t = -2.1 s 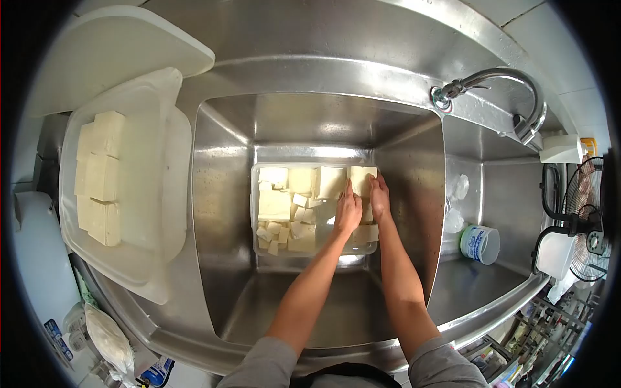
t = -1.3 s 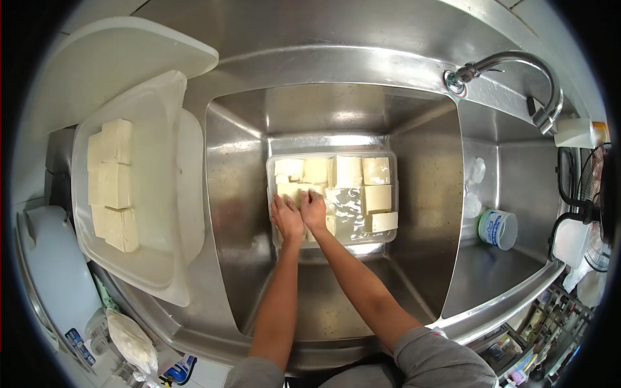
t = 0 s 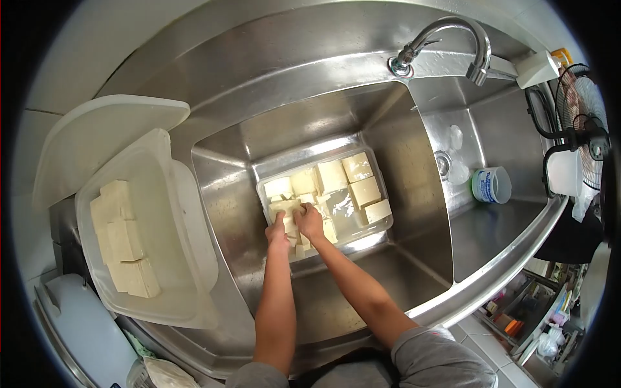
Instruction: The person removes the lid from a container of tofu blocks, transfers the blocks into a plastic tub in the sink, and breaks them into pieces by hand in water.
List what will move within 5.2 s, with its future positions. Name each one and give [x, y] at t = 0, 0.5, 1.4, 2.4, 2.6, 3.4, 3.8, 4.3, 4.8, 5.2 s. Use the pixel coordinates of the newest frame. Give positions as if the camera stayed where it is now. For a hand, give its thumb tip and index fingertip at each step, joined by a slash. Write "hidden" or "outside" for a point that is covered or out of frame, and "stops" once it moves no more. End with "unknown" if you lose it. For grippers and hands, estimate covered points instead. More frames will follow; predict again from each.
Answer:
large white tofu block: [285, 215] [291, 205] [337, 204] [385, 200] [380, 198] [341, 219] [340, 214] [337, 202] stops
left hand: [286, 212]/[280, 222] [287, 210]/[277, 210] [339, 208]/[321, 201] [364, 197]/[351, 197] [357, 193]/[353, 197] [335, 209]/[341, 205] [325, 208]/[326, 205] [315, 212]/[319, 207] stops
right hand: [295, 211]/[302, 206] [348, 195]/[372, 178] [359, 200]/[381, 164] [377, 215]/[408, 181] [372, 213]/[403, 175] [339, 234]/[354, 193] [338, 228]/[355, 189] [330, 212]/[352, 187] [370, 228]/[368, 206] [375, 223]/[372, 205]

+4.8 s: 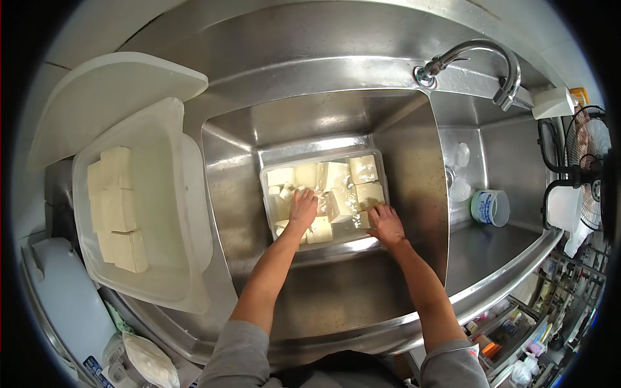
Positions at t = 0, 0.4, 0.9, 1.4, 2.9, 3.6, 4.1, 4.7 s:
white tofu block: [368, 219] [367, 219] [366, 177] [373, 169] stops
white tofu block: [319, 230] [319, 230] [319, 230] [320, 227] [322, 233] [332, 239] [369, 217] [371, 216]
left hand: [313, 208]/[313, 201] [314, 209]/[315, 201] [304, 208]/[302, 196] [314, 230]/[316, 217] [318, 206]/[318, 204] [305, 211]/[308, 207] [358, 220]/[360, 228] [365, 215]/[362, 221]
right hand: [368, 231]/[369, 209] [374, 227]/[374, 209] [369, 174]/[374, 156] [314, 238]/[332, 227] [325, 243]/[332, 221] [341, 248]/[344, 232] [364, 232]/[384, 214] [370, 220]/[374, 208]

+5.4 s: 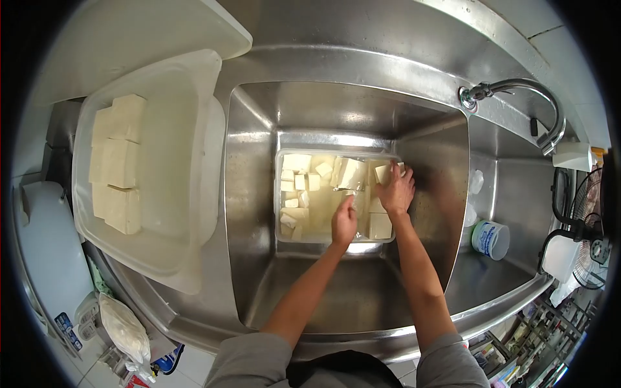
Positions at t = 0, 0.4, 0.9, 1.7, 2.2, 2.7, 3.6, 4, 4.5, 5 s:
large white tofu block: [353, 204] [343, 204] [341, 200] [330, 193] [317, 181] [312, 183] [345, 219] [334, 225] [330, 214] [320, 203]
white tofu block: hidden hidden hidden hidden [323, 218] [349, 228] [392, 226] [385, 225] stops
left hand: [352, 208]/[349, 194] [337, 210]/[332, 195] [345, 206]/[330, 192] [330, 193]/[316, 173] [308, 183]/[292, 165] [307, 186]/[290, 169] [346, 227]/[334, 211] [336, 226]/[330, 217] [331, 210]/[336, 214] [323, 212]/[325, 217]
right hand: [381, 185]/[395, 162] [358, 196]/[362, 181] [352, 181]/[356, 169] [332, 212]/[337, 217] [318, 210]/[333, 214] [346, 229]/[364, 217] [364, 208]/[366, 200] [333, 195]/[333, 197] [323, 192]/[325, 192] [318, 194]/[326, 198]

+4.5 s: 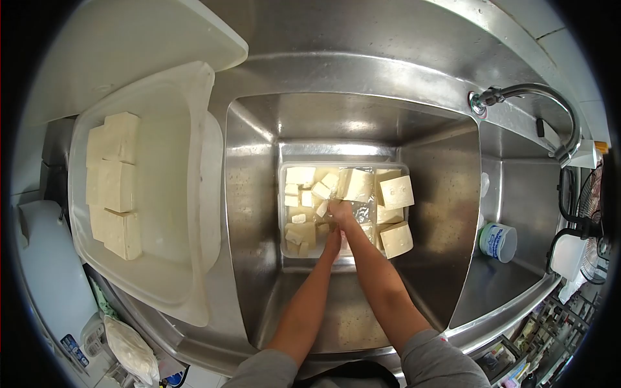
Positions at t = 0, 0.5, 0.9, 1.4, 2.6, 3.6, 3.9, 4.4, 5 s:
large white tofu block: [337, 227] [326, 217] [328, 217] [387, 229] [392, 214] stops
large white tofu block: [359, 185] [359, 185] [359, 185] [359, 185] [359, 185] [331, 178] [337, 188] [350, 196] [354, 188]
small broken tofu piece: hidden hidden hidden hidden hidden [318, 168] [304, 152] stops
left hand: [337, 223]/[343, 226] [329, 226]/[332, 230] [329, 223]/[331, 220] [344, 210]/[341, 215] [331, 182]/[334, 196] [321, 181]/[324, 181] [335, 193]/[331, 193] [350, 199]/[341, 202] [351, 200]/[329, 187]
right hand: [328, 204]/[330, 204] [324, 209]/[332, 211] [328, 215]/[339, 221] [390, 229]/[391, 226] [394, 216]/[401, 202] [392, 218]/[402, 203] [392, 219]/[402, 203] [404, 216]/[416, 203] [341, 232]/[365, 222]

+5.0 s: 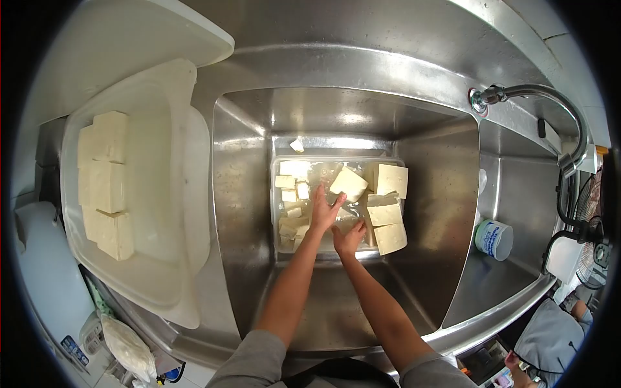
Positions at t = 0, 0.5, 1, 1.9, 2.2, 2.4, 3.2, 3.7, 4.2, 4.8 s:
large white tofu block: [115, 235] [115, 235] [115, 235] [115, 235] [115, 235] [115, 235] [108, 231] [114, 228] [118, 239] [116, 252]
left hand: [345, 195]/[322, 182] [355, 188]/[335, 186] [359, 190]/[333, 171] [323, 184]/[333, 190] [318, 190]/[322, 194] [341, 217]/[328, 207] [222, 349]/[229, 336] [206, 338]/[207, 312] [225, 350]/[233, 326] [286, 350]/[293, 317]
right hand: [335, 228]/[359, 217] [335, 225]/[342, 207] [345, 216]/[340, 200] [341, 220]/[336, 203] [337, 210]/[330, 196] [146, 204]/[128, 181] [111, 266]/[100, 246] [95, 247]/[99, 236] [102, 268]/[110, 249] [120, 259]/[94, 242]

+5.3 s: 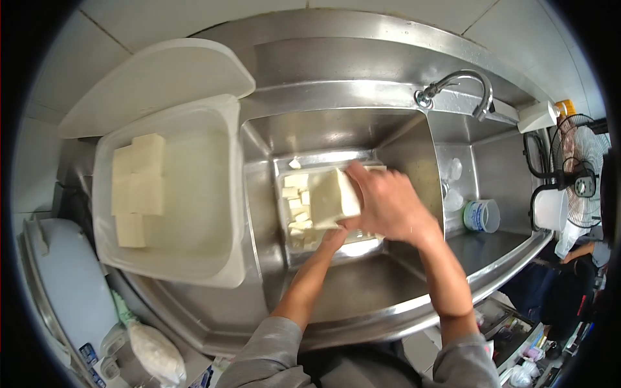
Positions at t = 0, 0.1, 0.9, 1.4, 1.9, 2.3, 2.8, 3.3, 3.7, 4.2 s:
large white tofu block: [334, 198] [353, 208] [343, 227] [345, 223] [345, 223] [345, 224] [345, 229] [344, 230] stops
left hand: [346, 227]/[344, 227] [347, 228]/[345, 228] [320, 229]/[321, 229] [345, 222]/[343, 225] [347, 216]/[334, 219] [348, 213]/[334, 221] [347, 204]/[333, 216] [340, 202]/[335, 210] [338, 200]/[338, 205] [337, 199]/[337, 205]
right hand: [349, 219]/[354, 177] [364, 224]/[371, 191] [344, 221]/[345, 225] [347, 226]/[360, 213] [351, 233]/[356, 215] [349, 234]/[355, 217] [349, 227]/[359, 219] [341, 227]/[360, 217] [340, 224]/[357, 217] [339, 221]/[355, 220]

